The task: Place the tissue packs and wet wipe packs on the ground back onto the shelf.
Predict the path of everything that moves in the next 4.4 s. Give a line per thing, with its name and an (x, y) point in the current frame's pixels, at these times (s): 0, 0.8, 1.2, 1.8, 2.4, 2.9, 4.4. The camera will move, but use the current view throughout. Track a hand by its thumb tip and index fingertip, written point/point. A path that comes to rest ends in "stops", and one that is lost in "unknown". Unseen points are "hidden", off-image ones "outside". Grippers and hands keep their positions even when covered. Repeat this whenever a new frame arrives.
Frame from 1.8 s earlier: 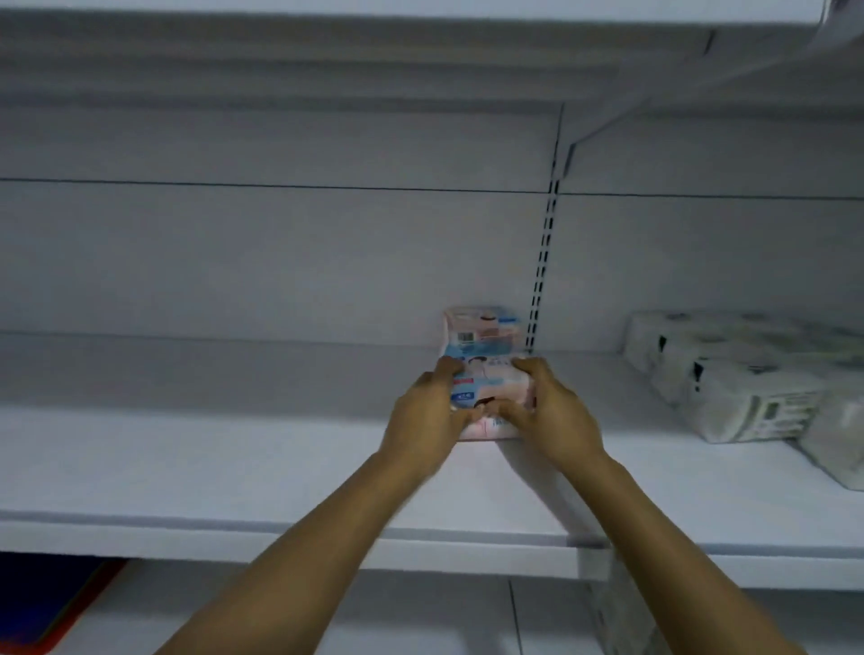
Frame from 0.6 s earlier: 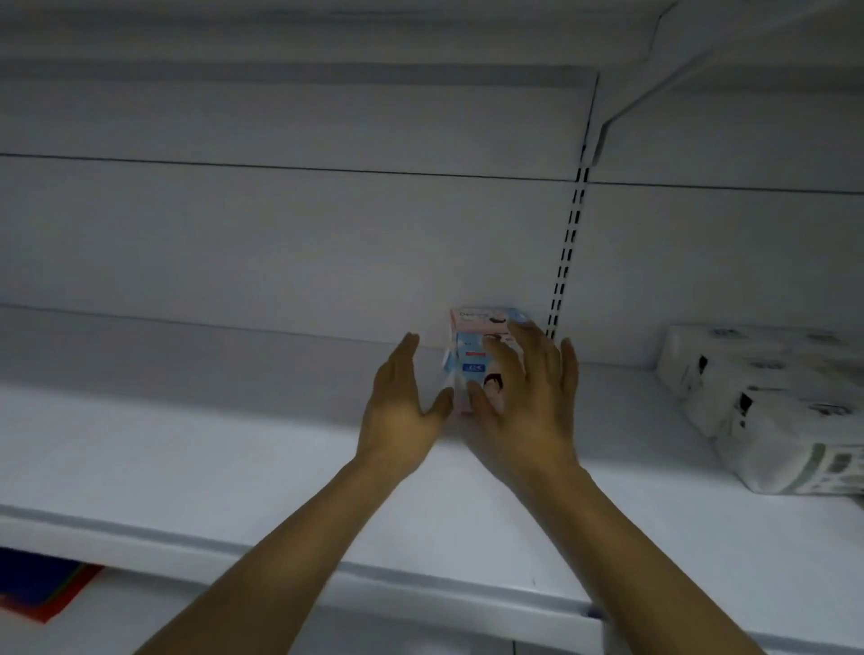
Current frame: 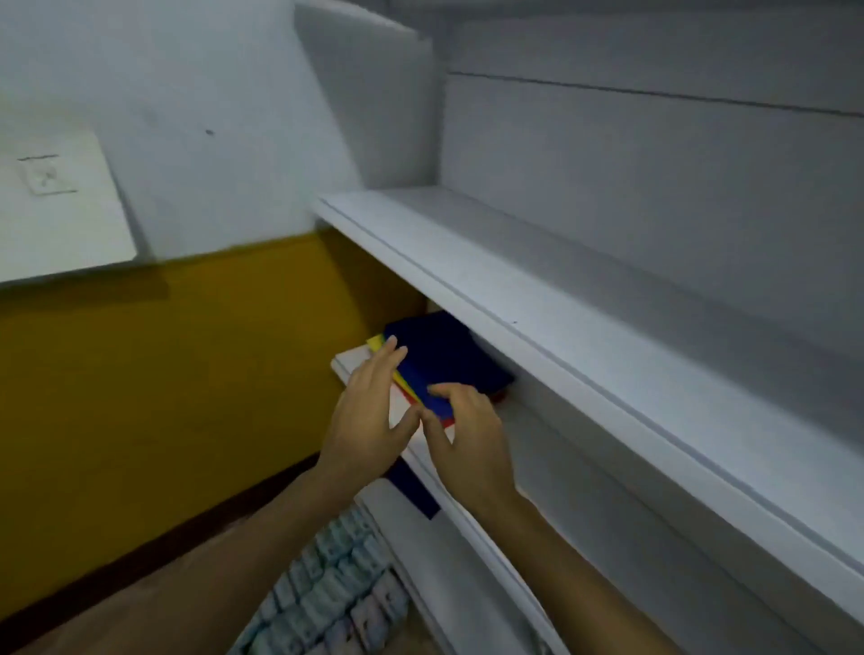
pink and blue tissue pack: hidden (300, 648) outside (273, 591) (454, 491) outside outside
left hand: (426, 397)/(404, 343) outside outside (267, 598)/(251, 587) (430, 568)/(399, 443) outside outside

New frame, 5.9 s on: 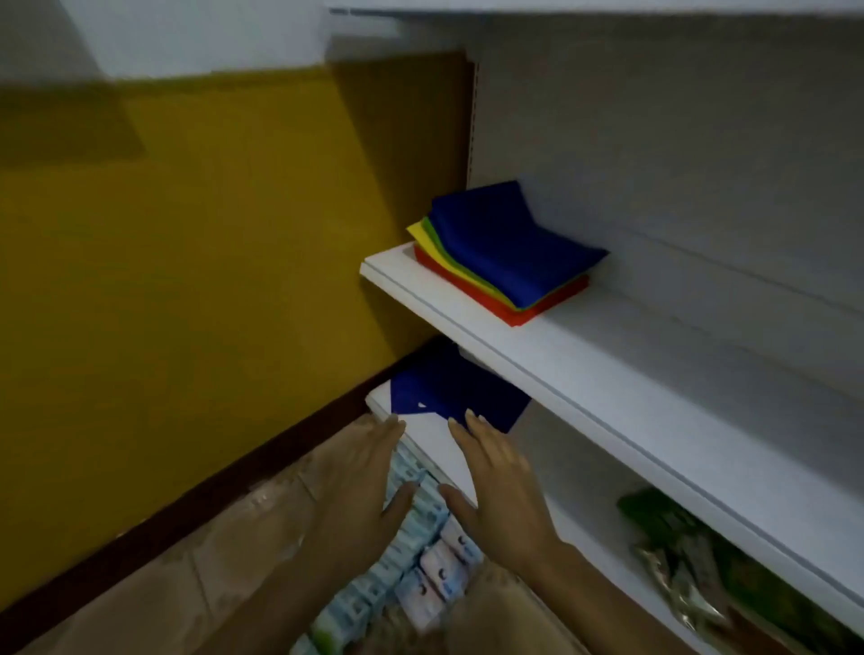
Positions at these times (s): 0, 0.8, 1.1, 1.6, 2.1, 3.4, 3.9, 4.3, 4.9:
pink and blue tissue pack: (419, 598) (416, 601) (425, 605) (423, 600) (406, 501) hidden hidden outside outside
left hand: (419, 468)/(397, 425) (409, 610)/(400, 577) (420, 612)/(435, 577) (427, 621)/(425, 567) (407, 512)/(392, 477) unknown
right hand: (432, 491)/(447, 428) (425, 619)/(423, 571) (441, 633)/(436, 590) (421, 623)/(425, 565) (409, 514)/(405, 494) unknown

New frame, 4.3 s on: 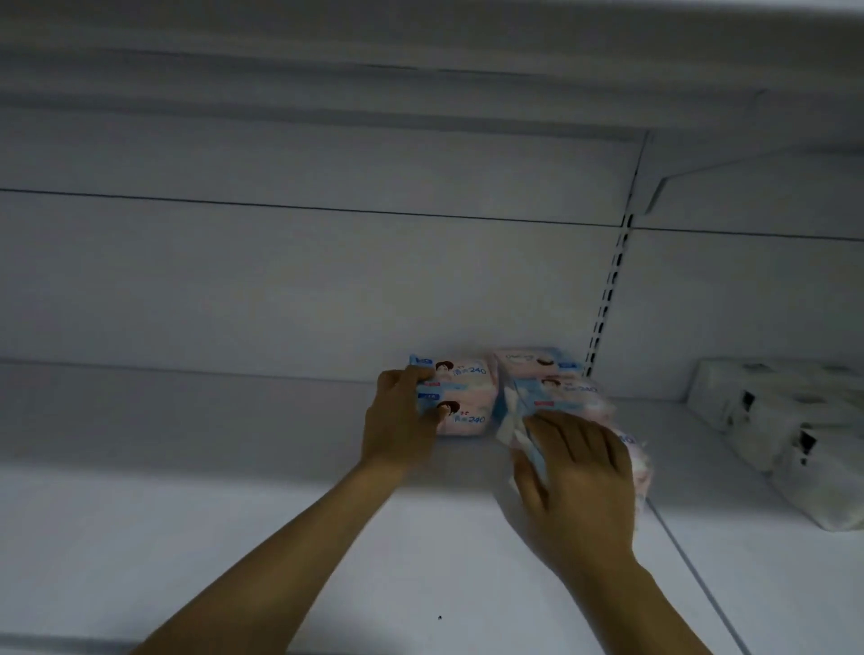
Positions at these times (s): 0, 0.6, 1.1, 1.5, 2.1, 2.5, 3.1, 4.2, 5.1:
pink and blue tissue pack: (454, 396) (456, 377) (454, 364) stops
left hand: (446, 399)/(429, 366) (456, 385)/(417, 334) (427, 404)/(409, 367) (299, 465)/(288, 393) outside outside outside outside outside
right hand: (526, 452)/(532, 427) (529, 454)/(532, 431) (520, 452)/(533, 423) (310, 486)/(325, 413) outside outside outside outside outside

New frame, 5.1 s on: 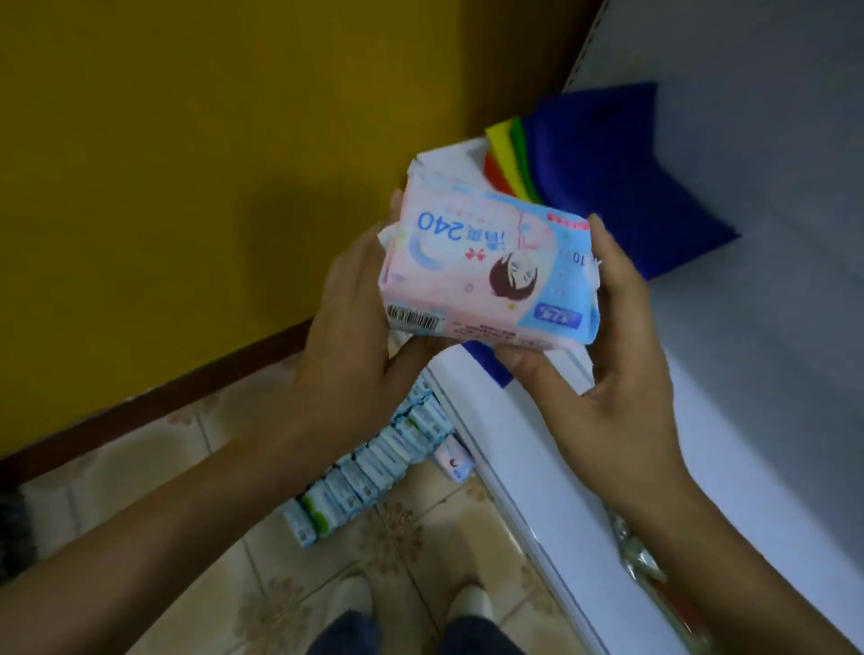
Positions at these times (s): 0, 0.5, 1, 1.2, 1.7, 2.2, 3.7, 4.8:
pink and blue tissue pack: (454, 459) (454, 459) (454, 459) (454, 459) (454, 459) (454, 459) (454, 459) (430, 387)

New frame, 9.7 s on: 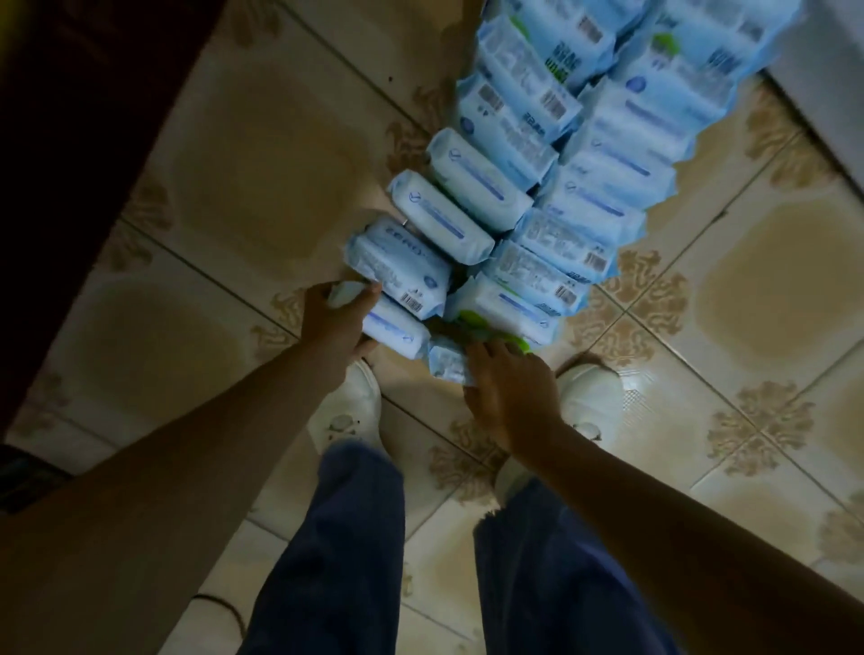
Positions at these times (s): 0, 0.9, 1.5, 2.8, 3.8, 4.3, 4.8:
left hand: (380, 290)/(353, 289) (371, 307)/(339, 278) unknown
right hand: (476, 401)/(475, 366) (472, 363)/(479, 326) unknown

